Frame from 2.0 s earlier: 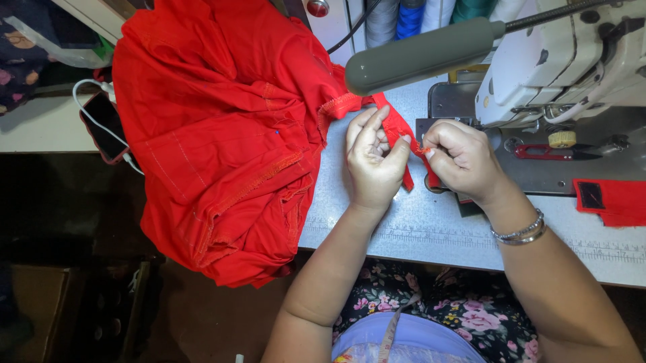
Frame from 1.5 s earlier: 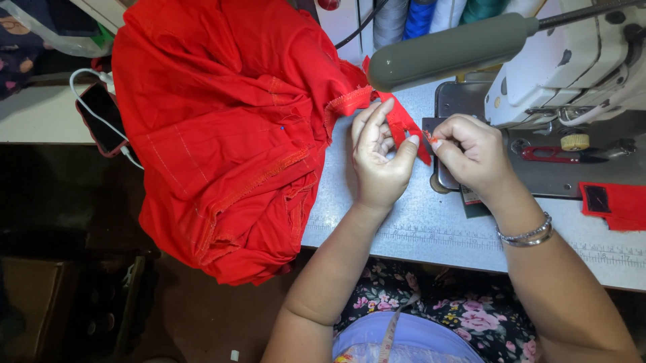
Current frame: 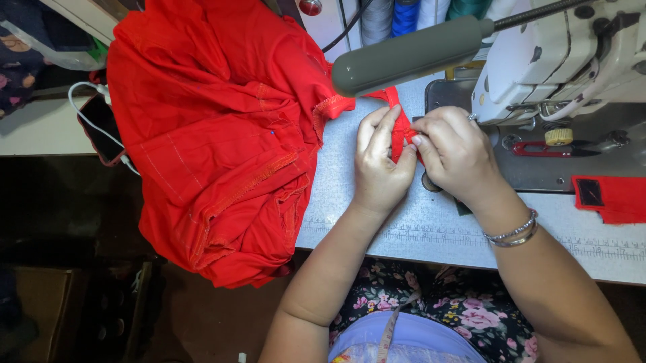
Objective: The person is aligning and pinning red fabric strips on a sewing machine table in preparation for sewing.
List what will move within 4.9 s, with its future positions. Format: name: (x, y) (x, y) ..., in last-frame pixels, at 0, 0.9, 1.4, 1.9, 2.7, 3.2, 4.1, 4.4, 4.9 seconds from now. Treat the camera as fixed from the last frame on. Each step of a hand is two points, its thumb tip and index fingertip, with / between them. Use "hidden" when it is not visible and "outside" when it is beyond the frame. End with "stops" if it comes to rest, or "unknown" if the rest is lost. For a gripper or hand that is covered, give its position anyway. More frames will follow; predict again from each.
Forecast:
pair of narrow red fabric strips: (403, 131) (412, 132) (416, 127) (412, 131) (416, 139) (409, 132) stops
left hand: (408, 144)/(396, 107) (404, 148)/(410, 112) (412, 143)/(419, 111) (404, 145)/(407, 107) (408, 149)/(406, 111) (402, 139)/(398, 107) (399, 141)/(398, 108) (407, 143)/(411, 113) (405, 145)/(400, 109)
right hand: (417, 130)/(414, 128) (416, 132)/(416, 137) (423, 134)/(427, 137) (419, 133)/(417, 133) (426, 133)/(427, 141) (418, 132)/(416, 132) (425, 127)/(423, 127) (418, 132)/(414, 125) (423, 126)/(420, 127)

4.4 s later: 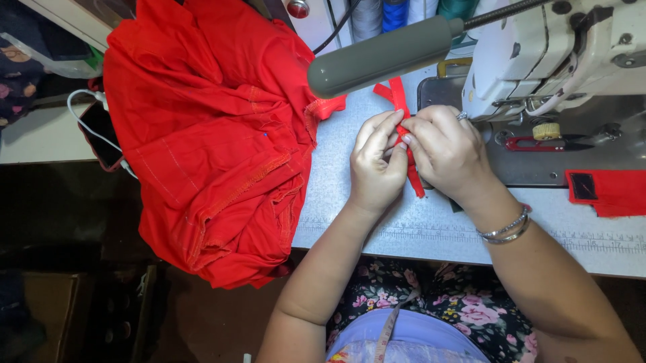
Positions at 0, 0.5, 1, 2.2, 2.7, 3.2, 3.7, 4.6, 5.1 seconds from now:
pair of narrow red fabric strips: (403, 131) (402, 132) (407, 128) (404, 137) (395, 133) (397, 133) (397, 132) (391, 137) (391, 134)
left hand: (400, 142)/(402, 112) (397, 144)/(391, 108) (407, 140)/(405, 110) (391, 134)/(398, 134) (380, 127)/(386, 124) (389, 130)/(391, 126) (388, 129)/(388, 127) (381, 131)/(378, 130) (377, 128)/(373, 127)
right hand: (409, 131)/(405, 124) (415, 124)/(411, 126) (417, 130)/(419, 135) (406, 132)/(405, 137) (408, 136)/(404, 145) (405, 127)/(402, 126) (412, 126)/(410, 133) (395, 144)/(395, 144) (419, 133)/(418, 143)

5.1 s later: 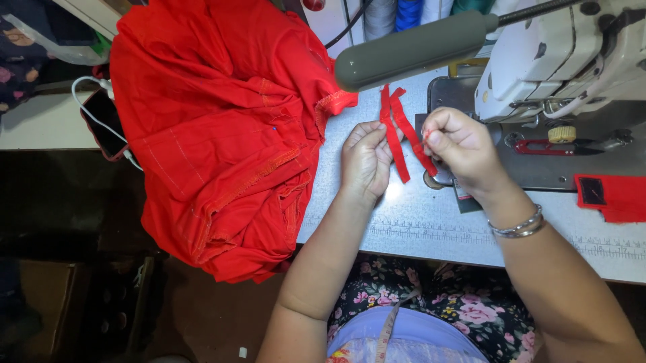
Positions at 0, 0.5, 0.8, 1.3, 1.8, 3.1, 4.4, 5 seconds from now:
pair of narrow red fabric strips: (399, 133) (405, 135) (406, 135) (408, 140) (409, 140) (404, 136) (409, 141) (407, 144)
left hand: (384, 127)/(379, 126) (409, 137)/(382, 116) (416, 140)/(388, 110) (417, 144)/(391, 111) (419, 149)/(413, 115) (405, 145)/(404, 116) (414, 145)/(416, 121) (412, 142)/(408, 114)
right hand: (428, 132)/(426, 143) (429, 116)/(428, 120) (420, 122)/(417, 124) (416, 125)/(414, 130) (425, 122)/(420, 128) (423, 130)/(419, 131) (425, 127)/(421, 129) (413, 138)/(408, 140)

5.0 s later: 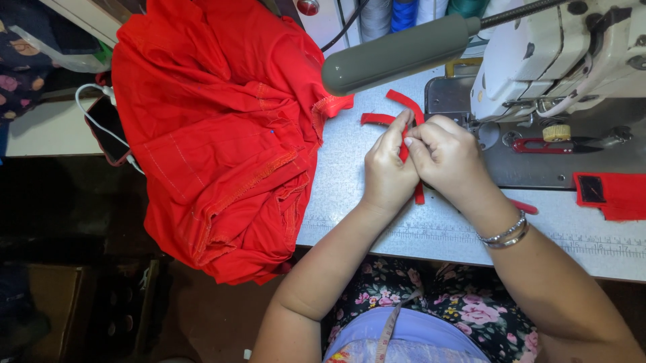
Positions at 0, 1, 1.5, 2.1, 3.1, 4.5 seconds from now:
pair of narrow red fabric strips: (406, 143) (409, 129) (413, 141) (417, 135) (415, 140) (401, 144)
left hand: (411, 141)/(407, 113) (413, 152)/(417, 117) (419, 154)/(410, 107) (418, 157)/(418, 111) (423, 152)/(407, 105) (406, 150)/(391, 116)
right hand: (412, 136)/(407, 138) (425, 128)/(423, 131) (422, 124)/(419, 126) (426, 125)/(425, 127) (421, 137)/(416, 137) outside

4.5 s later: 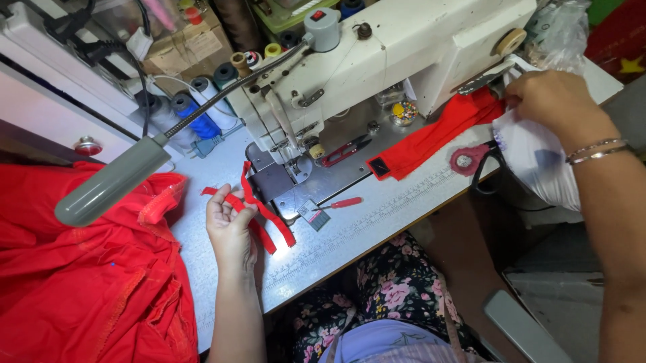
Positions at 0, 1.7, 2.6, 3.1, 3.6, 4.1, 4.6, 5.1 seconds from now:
pair of narrow red fabric strips: (247, 205) (248, 200) (240, 206) stops
left hand: (253, 207)/(227, 187) (254, 204)/(232, 185) (242, 198)/(229, 195) (242, 198)/(225, 199) (241, 198)/(223, 200) (230, 200)/(211, 203) stops
right hand: (516, 118)/(512, 106) (390, 216)/(372, 199) (254, 194)/(251, 193) (249, 195)/(249, 197) (257, 190)/(261, 191) (264, 185)/(262, 191) (247, 196)/(249, 200) (261, 192)/(262, 196)

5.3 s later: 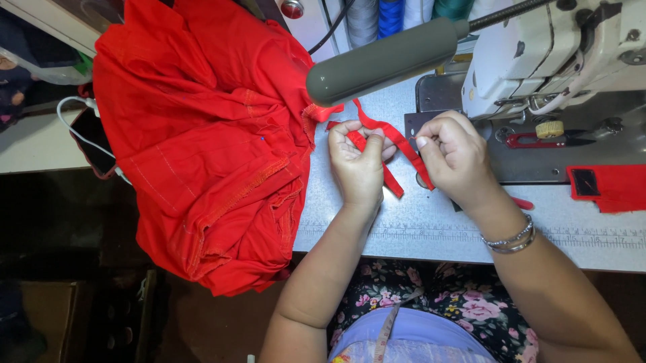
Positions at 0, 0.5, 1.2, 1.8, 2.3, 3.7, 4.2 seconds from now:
pair of narrow red fabric strips: (382, 144) (383, 143) (383, 142) (404, 140) (408, 141) (412, 135) (415, 147)
left hand: (377, 132)/(359, 124) (379, 134)/(362, 124) (375, 131)/(358, 127) (390, 144)/(402, 113) (414, 158)/(402, 105) (418, 158)/(399, 105) (414, 168)/(385, 102)
right hand: (424, 134)/(419, 138) (409, 137)/(407, 141) (429, 137)/(427, 140) (434, 138)/(433, 138) (418, 135)/(418, 135) (418, 138)/(415, 144) (431, 132)/(429, 141)

